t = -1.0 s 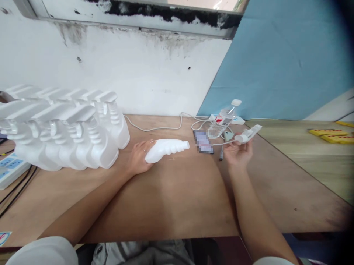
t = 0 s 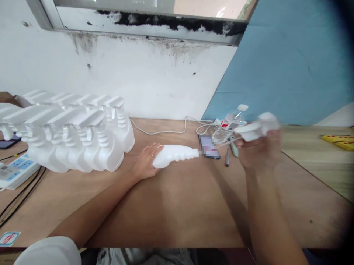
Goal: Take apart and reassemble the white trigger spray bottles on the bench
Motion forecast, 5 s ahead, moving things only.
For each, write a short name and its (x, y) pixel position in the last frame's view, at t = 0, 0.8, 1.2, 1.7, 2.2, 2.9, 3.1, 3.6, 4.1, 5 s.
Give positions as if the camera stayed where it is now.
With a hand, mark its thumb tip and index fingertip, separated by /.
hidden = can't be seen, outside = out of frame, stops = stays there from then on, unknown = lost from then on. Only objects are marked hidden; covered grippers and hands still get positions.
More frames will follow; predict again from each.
white plastic bottle: (174, 155) (163, 154) (162, 155) (164, 157) (163, 157) (163, 161) (163, 160) (163, 161) (162, 161) (166, 162)
white trigger spray head: (228, 133) (168, 121) (165, 120) (169, 121) (169, 123) (171, 126) (169, 125) (170, 126) (169, 125) (172, 127)
left hand: (161, 165)/(164, 147) (162, 168)/(165, 151) (152, 132)/(158, 116) (169, 116)/(170, 114) (170, 118)/(172, 117) (171, 120)/(172, 120) (169, 120)/(171, 119) (169, 120)/(171, 120) (169, 121)/(171, 120) (150, 120)/(166, 121)

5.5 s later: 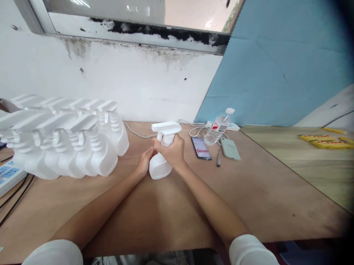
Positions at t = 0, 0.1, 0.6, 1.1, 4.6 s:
white plastic bottle: (160, 164) (161, 162) (132, 147) (129, 146) (122, 145)
white trigger spray head: (166, 130) (168, 129) (129, 116) (127, 115) (116, 114)
left hand: (156, 147)/(157, 152) (151, 149)/(152, 155) (165, 187)/(161, 190) (148, 159)/(150, 154) (146, 156)/(146, 150)
right hand: (155, 140)/(162, 138) (156, 138)/(164, 136) (122, 128)/(128, 119) (127, 130)/(126, 125) (127, 141)/(128, 135)

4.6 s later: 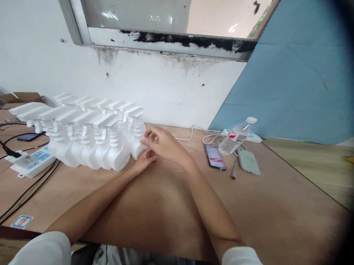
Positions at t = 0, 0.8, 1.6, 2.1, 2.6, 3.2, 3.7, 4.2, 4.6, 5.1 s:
white plastic bottle: (138, 143) (141, 141) (179, 158) (177, 156) (169, 151) (180, 122) (192, 118) stops
white trigger spray head: (136, 114) (142, 117) (219, 161) (221, 155) (253, 150) (210, 153) (199, 152) (200, 151) (197, 151) (182, 147)
thin clear dip tube: hidden hidden hidden hidden (220, 143) (225, 200) (224, 196) hidden hidden hidden
left hand: (157, 157)/(157, 152) (160, 162)/(161, 162) (162, 162)/(162, 153) (156, 152)/(159, 150) (150, 148)/(155, 152) (184, 137)/(177, 131) (192, 131)/(187, 128) (196, 133)/(190, 128) (192, 138)/(193, 141) (186, 147)/(183, 146)
right hand: (143, 140)/(144, 134) (140, 148)/(146, 136) (209, 153)/(203, 153) (209, 153)/(207, 150) (250, 148)/(247, 145) (208, 158)/(202, 160) (196, 160)/(191, 156) (198, 157)/(194, 154) (194, 157)/(191, 153) (213, 155)/(212, 149)

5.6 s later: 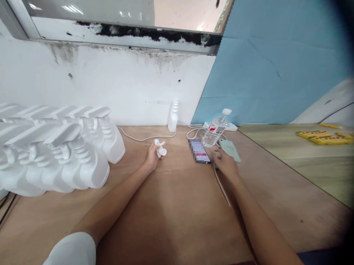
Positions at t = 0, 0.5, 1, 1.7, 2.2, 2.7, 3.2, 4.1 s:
white trigger spray head: (160, 149) (160, 148) (160, 148) (160, 148) (160, 148) (159, 147) (158, 148) (153, 145)
thin clear dip tube: (222, 185) (222, 185) (211, 184) (177, 179) stops
black smartphone: (200, 152) (200, 152) (200, 152) (200, 152) (196, 150) (196, 150) (216, 168) (217, 159)
small grey screwdriver: (215, 160) (212, 159) (202, 159) (187, 160) hidden hidden hidden (179, 148)

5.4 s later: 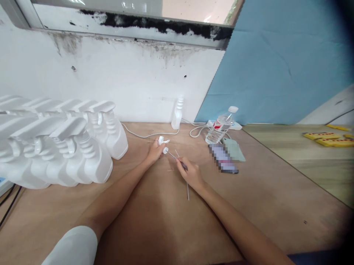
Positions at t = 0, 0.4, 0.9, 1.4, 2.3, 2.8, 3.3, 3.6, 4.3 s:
small grey screwdriver: (180, 162) (182, 159) (182, 159) (181, 153) (186, 154) (185, 152) hidden hidden hidden
white plastic bottle: (116, 139) (116, 139) (116, 139) (116, 139) (116, 139) (120, 146) (168, 177) (184, 216) (174, 179)
white trigger spray head: (103, 108) (103, 108) (103, 108) (103, 108) (103, 108) (114, 106) (171, 124) (192, 153) (200, 143)
left hand: (167, 144)/(163, 142) (168, 144)/(164, 143) (170, 144)/(164, 147) (167, 143)/(162, 139) (153, 112)/(151, 106) (125, 114)/(126, 101) (169, 121)/(168, 107) (194, 150)/(194, 144) unknown
right hand: (178, 162)/(176, 163) (180, 157)/(178, 161) (181, 157)/(178, 158) (188, 153)/(186, 154) (189, 152)/(188, 155) (191, 151)/(188, 153) (194, 151)/(184, 152) (203, 161)/(185, 160) (201, 147)/(196, 147)

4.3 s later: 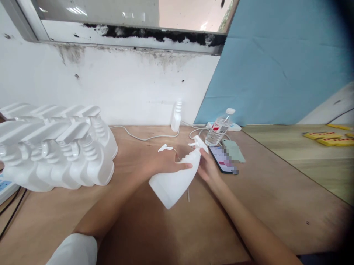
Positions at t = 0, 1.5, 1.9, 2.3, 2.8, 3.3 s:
white plastic bottle: (174, 180) (163, 170) (161, 163) (153, 140) (163, 114) (170, 115)
white trigger spray head: (199, 144) (197, 147) (215, 149) (230, 139) (193, 147) (194, 146)
right hand: (199, 148)/(195, 148) (196, 153)/(191, 149) (208, 154)/(208, 146) (233, 146)/(229, 140) (197, 152)/(201, 153) (197, 152)/(201, 153)

